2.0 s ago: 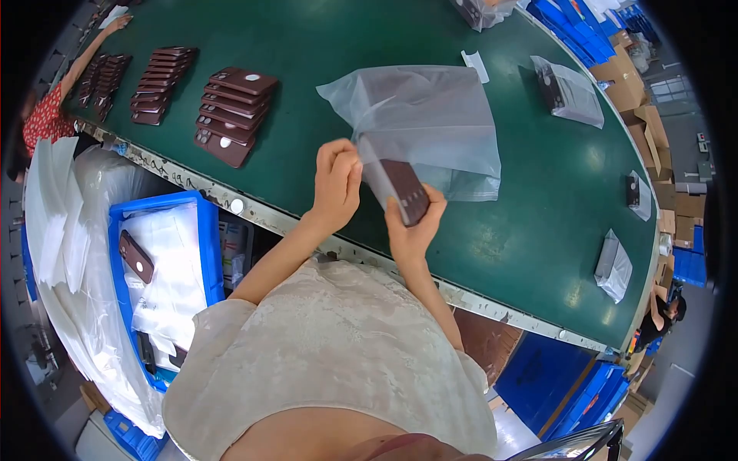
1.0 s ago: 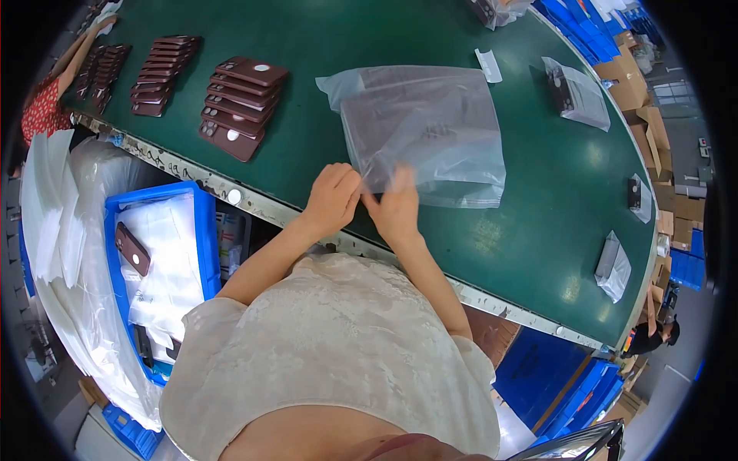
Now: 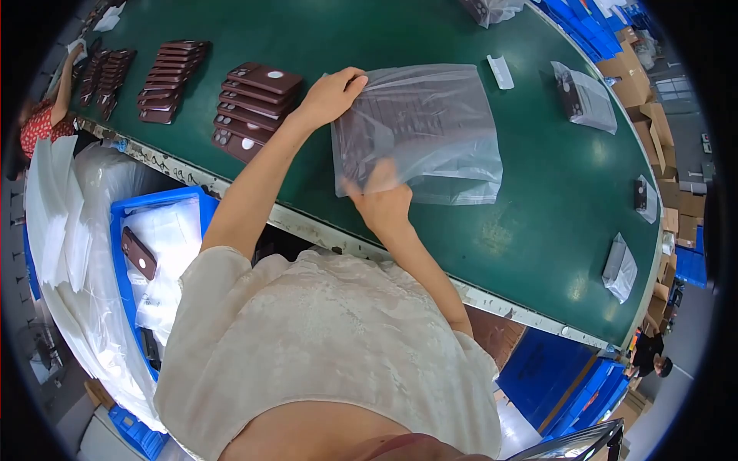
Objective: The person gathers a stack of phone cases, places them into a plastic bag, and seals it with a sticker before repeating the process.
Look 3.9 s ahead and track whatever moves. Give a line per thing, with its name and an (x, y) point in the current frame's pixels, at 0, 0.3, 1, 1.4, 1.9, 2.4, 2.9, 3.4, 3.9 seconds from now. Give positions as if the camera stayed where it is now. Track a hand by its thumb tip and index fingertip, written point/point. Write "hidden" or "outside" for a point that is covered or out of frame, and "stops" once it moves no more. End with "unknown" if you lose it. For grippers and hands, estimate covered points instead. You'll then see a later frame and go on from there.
translucent plastic bag: (417, 133) (417, 134) (413, 104) (417, 103) (433, 111) (430, 106) stops
maroon phone case: (265, 77) (265, 77) (265, 77) (247, 82) (307, 47) (432, 168) hidden hidden hidden
left hand: (367, 89)/(360, 80) (348, 182)/(330, 161) (319, 146)/(315, 142) (331, 160)/(326, 154) (360, 160)/(354, 137) (425, 128)/(404, 125) (430, 140)/(410, 136) (456, 121)/(471, 107) (430, 114)/(464, 114)
right hand: (348, 180)/(377, 174) (364, 198)/(371, 180) (346, 129)/(346, 112) (266, 85)/(276, 65) (330, 66)/(320, 37) (415, 187)/(433, 163) (416, 142)/(437, 126) (428, 136)/(476, 118) (470, 165)/(495, 150)

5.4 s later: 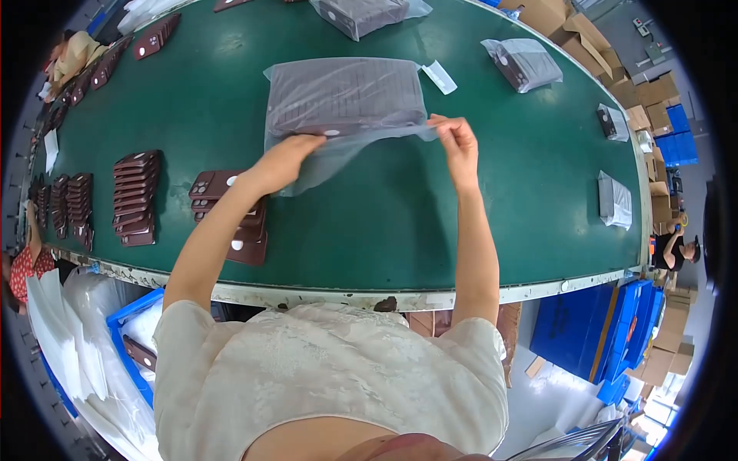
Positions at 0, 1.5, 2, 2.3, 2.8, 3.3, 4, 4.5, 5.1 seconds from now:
white sticker backing sheet: (439, 77) (453, 76) (369, 139) (310, 159) (236, 82) (194, 89) stops
stack of maroon phone cases: (225, 210) (225, 210) (225, 210) (225, 210) (225, 210) (225, 210) (241, 179) (248, 208) (249, 189)
left hand: (297, 157)/(322, 140) (280, 118)/(273, 107) (352, 148)/(354, 116) (290, 167)/(291, 155) (214, 100)/(200, 97) (171, 212)/(176, 203) (195, 213)/(208, 210) (178, 201)/(196, 199) (120, 324)/(116, 326)
right hand: (428, 134)/(431, 126) (455, 89)/(461, 83) (366, 148)/(375, 126) (316, 158)/(313, 151) (335, 150)/(332, 151) (348, 127)/(343, 130) (227, 217)/(217, 171) (234, 232)/(219, 192) (235, 211)/(229, 174)

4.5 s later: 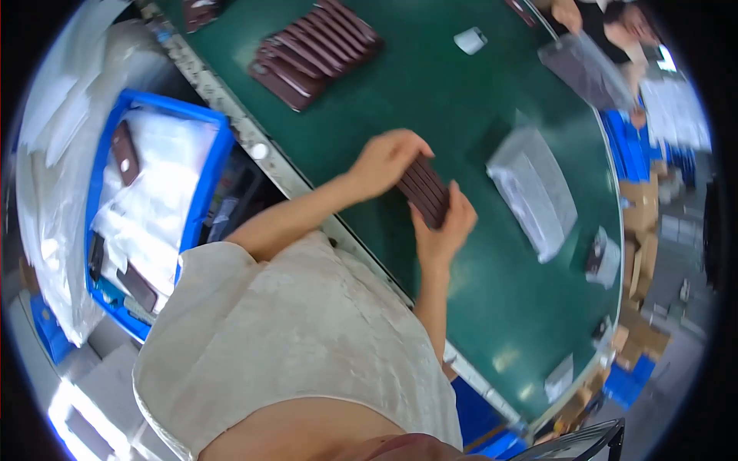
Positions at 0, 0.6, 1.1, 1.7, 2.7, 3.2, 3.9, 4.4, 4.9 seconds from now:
stack of maroon phone cases: (423, 188) (434, 175) (479, 185) (457, 241) (427, 191) (469, 116) (459, 123) stops
translucent plastic bag: hidden (130, 210) (279, 134) (405, 152) (441, 146) (430, 136) (414, 152) (424, 163) (417, 152)
stack of maroon phone cases: (315, 52) (315, 52) (315, 52) (315, 52) (315, 52) (315, 52) (315, 52) (315, 52) (330, 74)
left hand: (419, 144)/(425, 155) (173, 147)/(162, 144) (376, 168)/(376, 164) (419, 198)/(430, 181) (389, 159)/(388, 135) (361, 199)/(361, 199) (316, 212)/(312, 209) (422, 148)/(429, 137) (291, 105)/(302, 108)
right hand: (416, 208)/(455, 183) (429, 192)/(464, 171) (481, 213)/(496, 203) (453, 262)/(481, 257) (438, 208)/(452, 203) (469, 131)/(472, 132) (436, 140)/(475, 146) (472, 215)/(485, 210) (363, 55)/(386, 41)

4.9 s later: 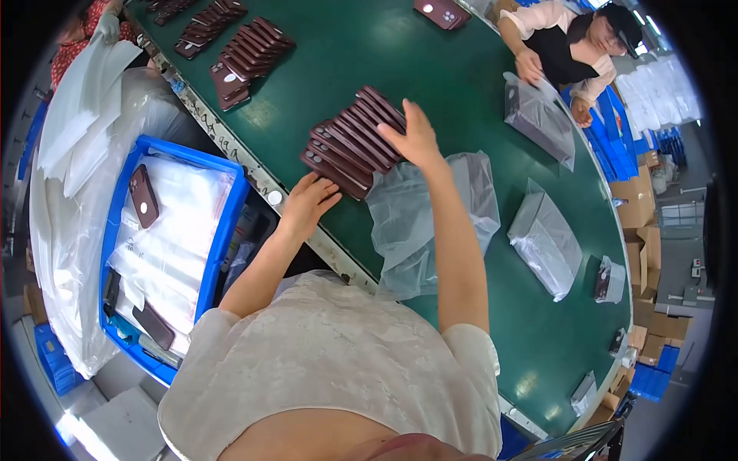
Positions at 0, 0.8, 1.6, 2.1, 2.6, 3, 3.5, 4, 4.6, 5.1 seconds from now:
translucent plastic bag: (429, 221) (429, 221) (429, 221) (429, 221) (429, 221) (429, 221) (429, 221) (476, 227) (459, 223) (395, 179)
stack of maroon phone cases: (353, 141) (356, 112) (344, 125) (336, 134) (343, 140) (350, 132) (498, 202) (482, 281) (493, 211) (421, 145)
left hand: (317, 174)/(327, 174) (336, 136)/(316, 106) (322, 143)/(305, 115) (328, 128)/(302, 114) (334, 138)/(314, 114) (327, 179)/(316, 144) (404, 220)/(406, 203) (470, 273)/(472, 266) (414, 214)/(405, 217) (328, 145)/(328, 152)
right hand: (383, 121)/(404, 104) (362, 146)/(389, 118) (348, 159)/(378, 133) (341, 149)/(369, 127) (347, 156)/(377, 129) (330, 167)/(369, 122) (485, 224)/(512, 167) (444, 296)/(482, 260) (452, 217)/(493, 197) (380, 166)/(384, 147)

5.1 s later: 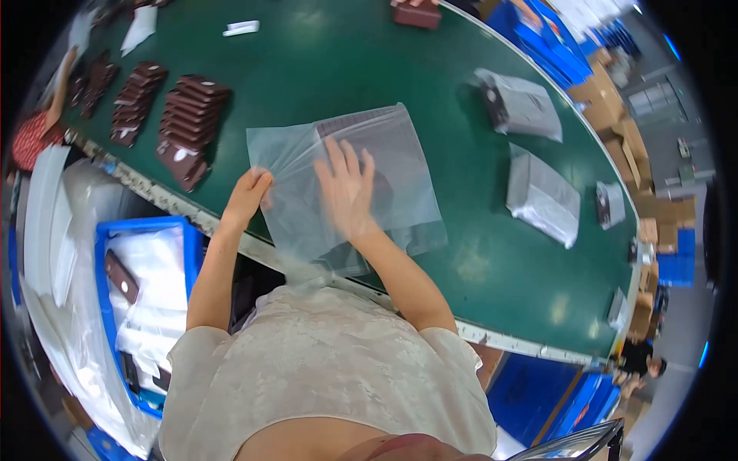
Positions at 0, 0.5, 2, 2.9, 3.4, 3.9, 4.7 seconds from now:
translucent plastic bag: (346, 188) (307, 156) (244, 149) stops
stack of maroon phone cases: (349, 150) (384, 134) stops
stack of maroon phone cases: (194, 113) (194, 113) (215, 85) (219, 96) (224, 96) (245, 121) (232, 93)
left hand: (270, 174)/(273, 181) (292, 143)/(279, 119) (208, 105)/(181, 97) (215, 122)/(186, 102) (219, 122)/(191, 104) (241, 110)/(203, 113) (198, 122)/(202, 117)
right hand: (327, 178)/(324, 158) (300, 193)/(285, 166) (224, 97)/(233, 66) (224, 97)/(239, 72) (226, 78)/(244, 67) (252, 96)/(265, 89) (262, 72)/(256, 67)

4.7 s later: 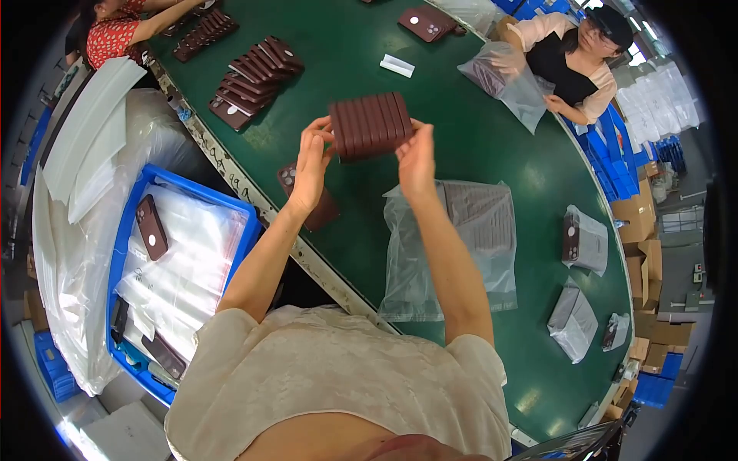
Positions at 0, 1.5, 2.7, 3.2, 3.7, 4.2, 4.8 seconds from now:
translucent plastic bag: (450, 248) (469, 260) (465, 260) (460, 245) (445, 196) (431, 184) (437, 184)
stack of maroon phone cases: (370, 126) (483, 349) (462, 271) (456, 235) (426, 169) stops
maroon phone case: (307, 196) (307, 196) (307, 196) (307, 196) (307, 196) (319, 220) (397, 192)
left hand: (324, 136)/(329, 132) (444, 303)/(447, 294) (408, 304)/(411, 302) (397, 278)/(396, 276) (370, 212)/(369, 212) (362, 178)/(356, 175) (391, 186)/(379, 186)
right hand: (411, 125)/(402, 113) (461, 358)/(484, 309) (417, 286)/(469, 279) (413, 253)/(470, 249) (394, 191)/(432, 170) (326, 239)/(348, 221) (433, 202)/(444, 185)

